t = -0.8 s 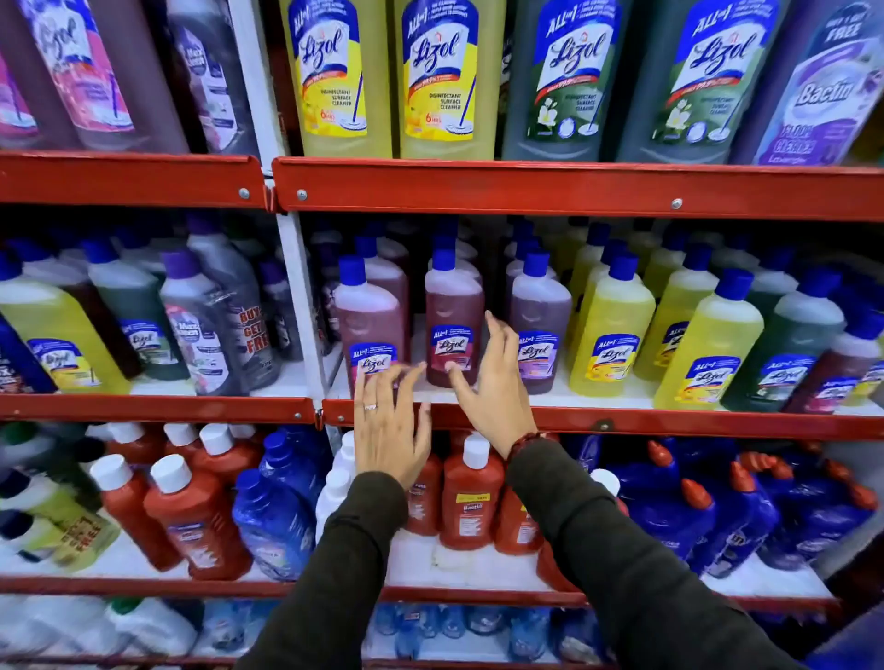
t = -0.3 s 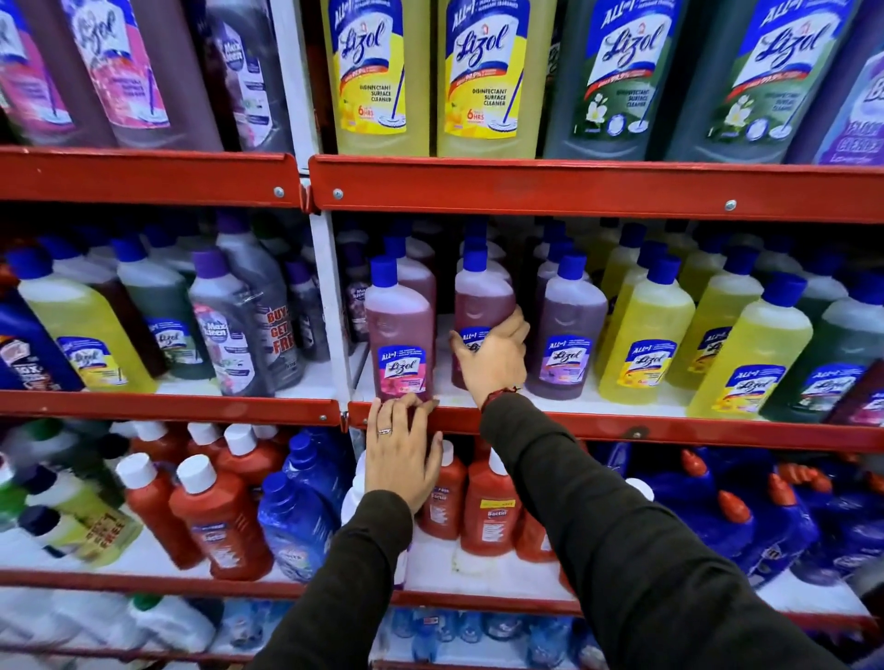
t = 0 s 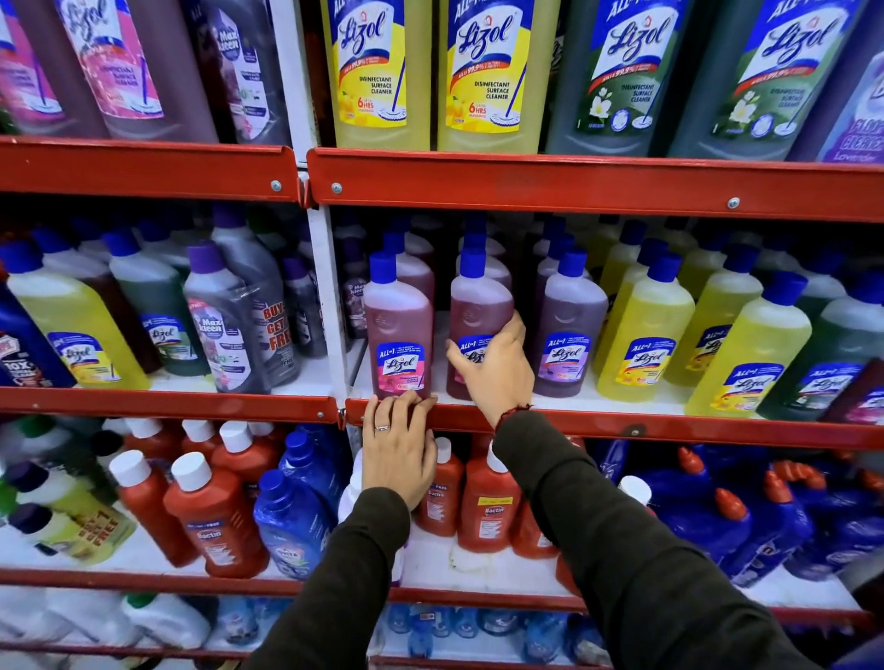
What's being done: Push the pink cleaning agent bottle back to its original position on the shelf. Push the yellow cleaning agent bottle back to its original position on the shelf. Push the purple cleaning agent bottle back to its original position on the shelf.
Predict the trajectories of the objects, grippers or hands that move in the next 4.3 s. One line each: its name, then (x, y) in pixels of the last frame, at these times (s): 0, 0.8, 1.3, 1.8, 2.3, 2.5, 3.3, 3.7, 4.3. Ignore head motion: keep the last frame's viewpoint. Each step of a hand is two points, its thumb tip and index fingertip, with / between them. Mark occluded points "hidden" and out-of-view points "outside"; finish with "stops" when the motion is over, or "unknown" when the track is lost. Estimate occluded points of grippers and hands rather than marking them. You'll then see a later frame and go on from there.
yellow Lizol bottle with blue cap: (646, 330) (646, 330) (646, 330) (646, 330) (646, 330) (646, 327) (661, 343) (673, 346) (676, 345)
left hand: (426, 434)/(424, 407) (425, 440)/(422, 409) (426, 441)/(420, 413) (430, 440)/(420, 411) (429, 442)/(417, 416) (428, 442)/(416, 415) (473, 423)/(455, 399) (661, 366)/(639, 342) (657, 371)/(636, 345)
right hand: (447, 342)/(508, 315) (475, 349)/(525, 318) (527, 360)/(593, 343) (530, 378)/(596, 358) (606, 352)/(686, 345) (603, 361)/(671, 350) (625, 373)/(694, 350) (703, 367)/(690, 351) (715, 375)/(708, 355)

